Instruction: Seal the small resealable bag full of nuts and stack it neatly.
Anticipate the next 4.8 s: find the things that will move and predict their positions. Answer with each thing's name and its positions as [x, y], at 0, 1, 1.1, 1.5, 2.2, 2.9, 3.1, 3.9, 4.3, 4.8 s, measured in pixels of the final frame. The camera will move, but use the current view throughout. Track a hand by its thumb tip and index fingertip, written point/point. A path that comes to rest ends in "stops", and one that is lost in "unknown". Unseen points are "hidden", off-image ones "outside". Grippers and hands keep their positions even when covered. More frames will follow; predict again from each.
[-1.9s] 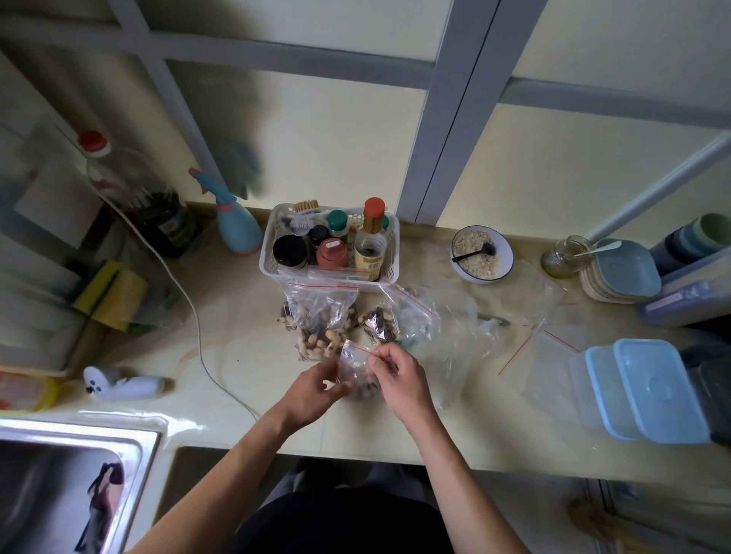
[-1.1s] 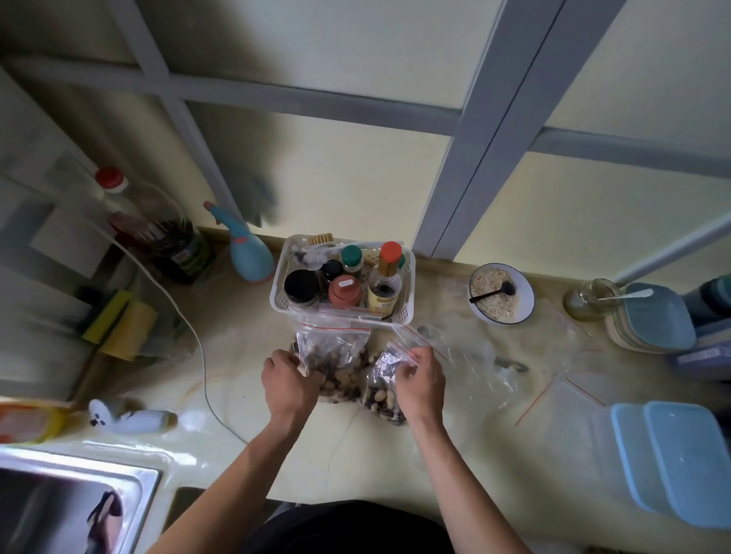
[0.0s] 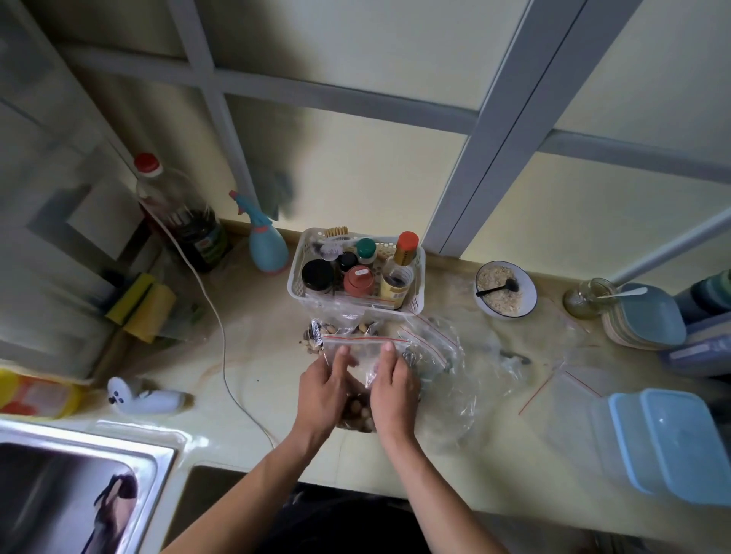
small zip bag of nuts: [359, 383] [371, 394] [371, 397] [376, 407] [376, 422] [379, 421] [377, 416] stops
left hand: [344, 348]/[358, 370] [351, 364]/[365, 376] [350, 363]/[363, 378] [351, 381]/[359, 382] [385, 392]/[377, 397] [380, 390]/[381, 396] stops
right hand: [391, 343]/[373, 359] [402, 358]/[382, 378] [402, 358]/[383, 382] [409, 376]/[397, 385] [393, 391]/[388, 400] [395, 388]/[395, 398] [392, 383]/[392, 394] [395, 380]/[393, 386] [385, 386]/[384, 391] [389, 389]/[392, 399]

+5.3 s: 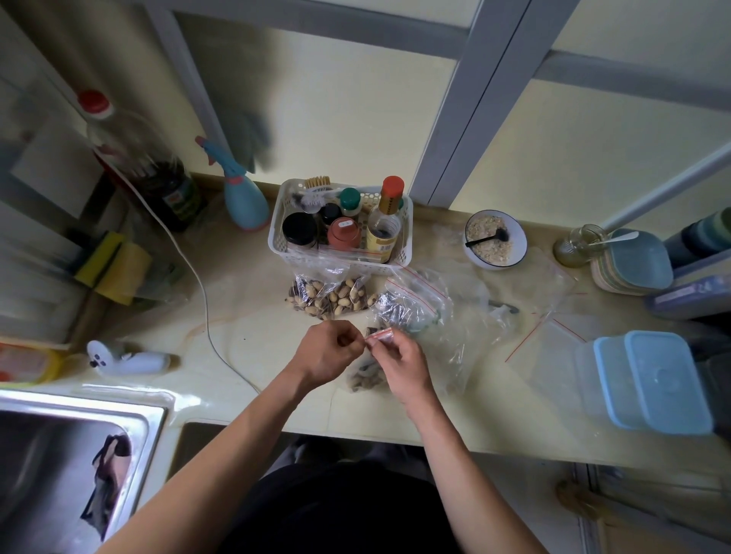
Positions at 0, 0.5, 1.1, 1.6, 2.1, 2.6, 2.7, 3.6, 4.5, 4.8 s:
left hand: [361, 341]/[361, 349] [361, 343]/[359, 350] [359, 347]/[358, 356] [362, 347]/[361, 357] [356, 347]/[360, 353] [360, 353]/[359, 356] [361, 354]/[361, 354] [359, 357]/[359, 358] [353, 355]/[351, 358] [354, 354]/[354, 355]

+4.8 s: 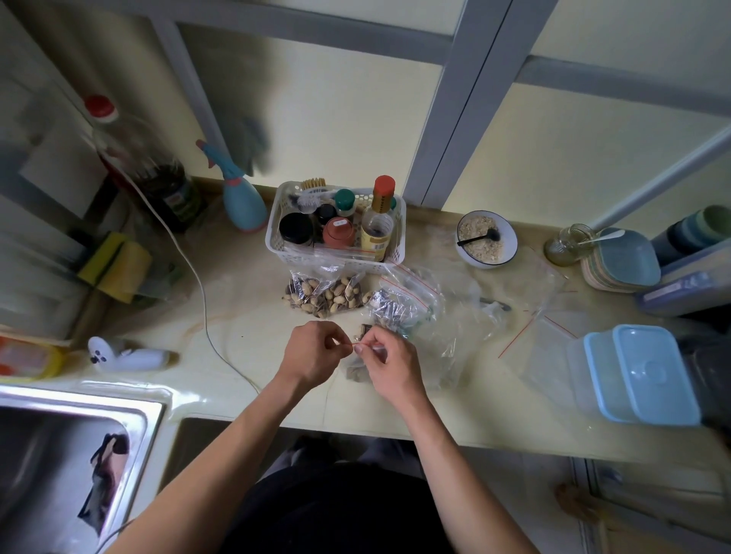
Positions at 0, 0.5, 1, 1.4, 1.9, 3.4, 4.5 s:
small zip bag of nuts: [358, 363] [359, 353] [357, 349] [361, 353] [360, 357] [355, 348] [344, 342]
left hand: [348, 347]/[348, 348] [355, 332]/[356, 334] [352, 328]/[352, 333] [362, 341]/[360, 317] [360, 341]/[356, 334] [342, 332]/[340, 335] [330, 331]/[328, 331]
right hand: [360, 345]/[366, 352] [363, 336]/[366, 340] [367, 333]/[370, 338] [370, 339]/[366, 335] [368, 341]/[368, 342] [373, 328]/[374, 330] [358, 329]/[359, 331]

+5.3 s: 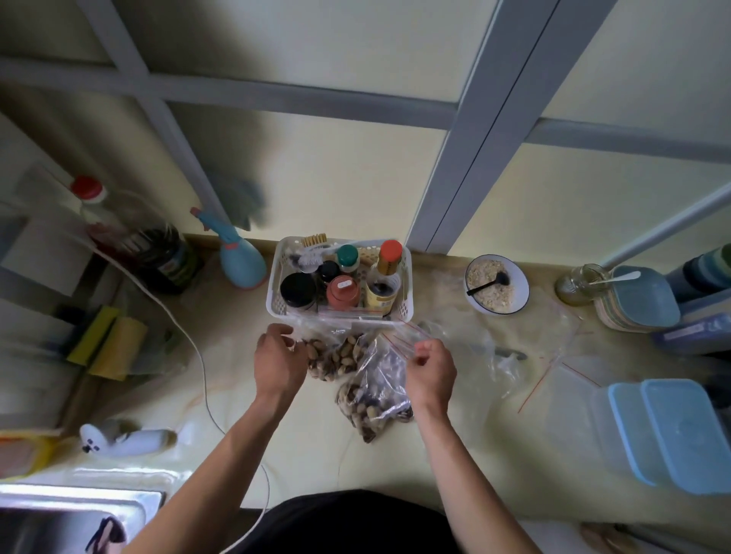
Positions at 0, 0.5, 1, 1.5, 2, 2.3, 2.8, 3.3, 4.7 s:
small zip bag of nuts: [318, 350] [315, 348] [309, 352] [345, 401] [361, 435] stops
left hand: [297, 345]/[289, 331] [302, 330]/[296, 320] [280, 322]/[278, 320] [335, 372]/[340, 400] [344, 413]/[358, 416] [343, 407]/[350, 427] [374, 408]/[366, 402] [375, 402]/[364, 401] [369, 407]/[361, 406]
right hand: [418, 363]/[414, 350] [337, 338]/[345, 325] [327, 350]/[327, 359] [374, 366]/[364, 376] [390, 405]/[380, 415] [388, 406]/[379, 415] [375, 404]/[372, 406] stops

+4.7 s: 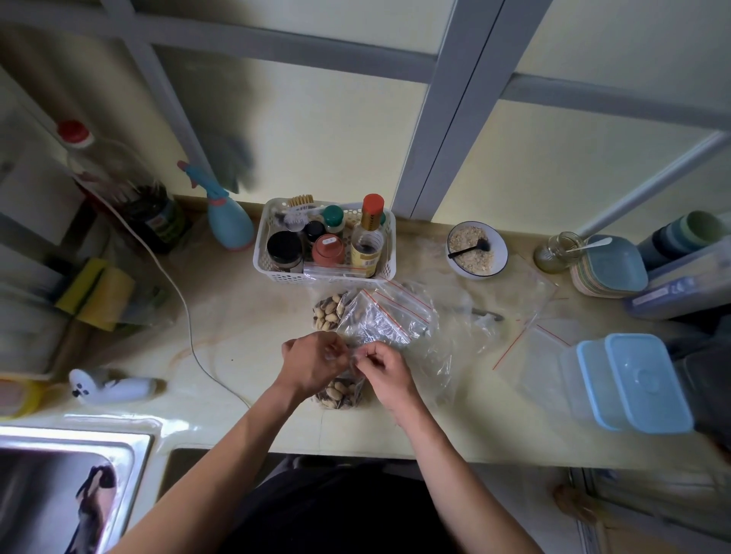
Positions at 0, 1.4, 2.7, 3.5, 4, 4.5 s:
left hand: [350, 351]/[343, 354] [347, 352]/[343, 354] [342, 357]/[338, 359] [340, 365]/[335, 366] [337, 365]/[335, 368] [337, 361]/[340, 362]
right hand: [359, 358]/[356, 357] [356, 356]/[351, 357] [350, 359]/[349, 361] [347, 364]/[348, 367] [349, 365]/[351, 367] [352, 368]/[354, 372]

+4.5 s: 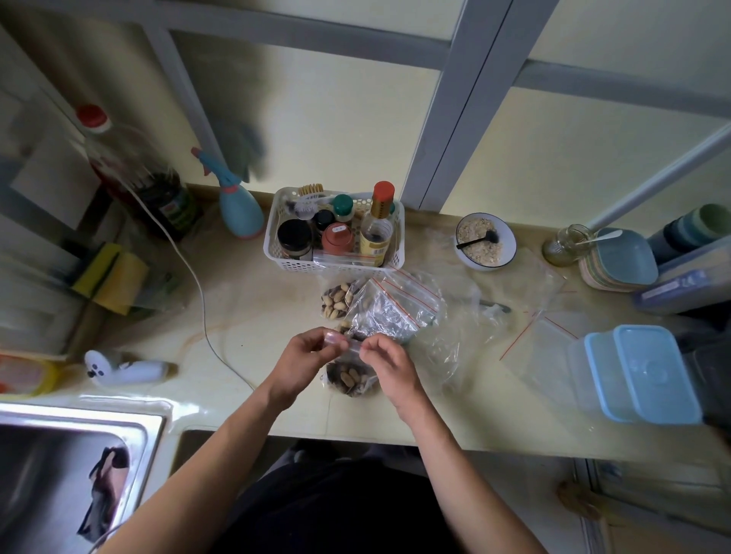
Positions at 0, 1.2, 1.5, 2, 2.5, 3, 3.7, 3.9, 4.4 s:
right hand: [361, 353]/[362, 358] [351, 345]/[357, 346] stops

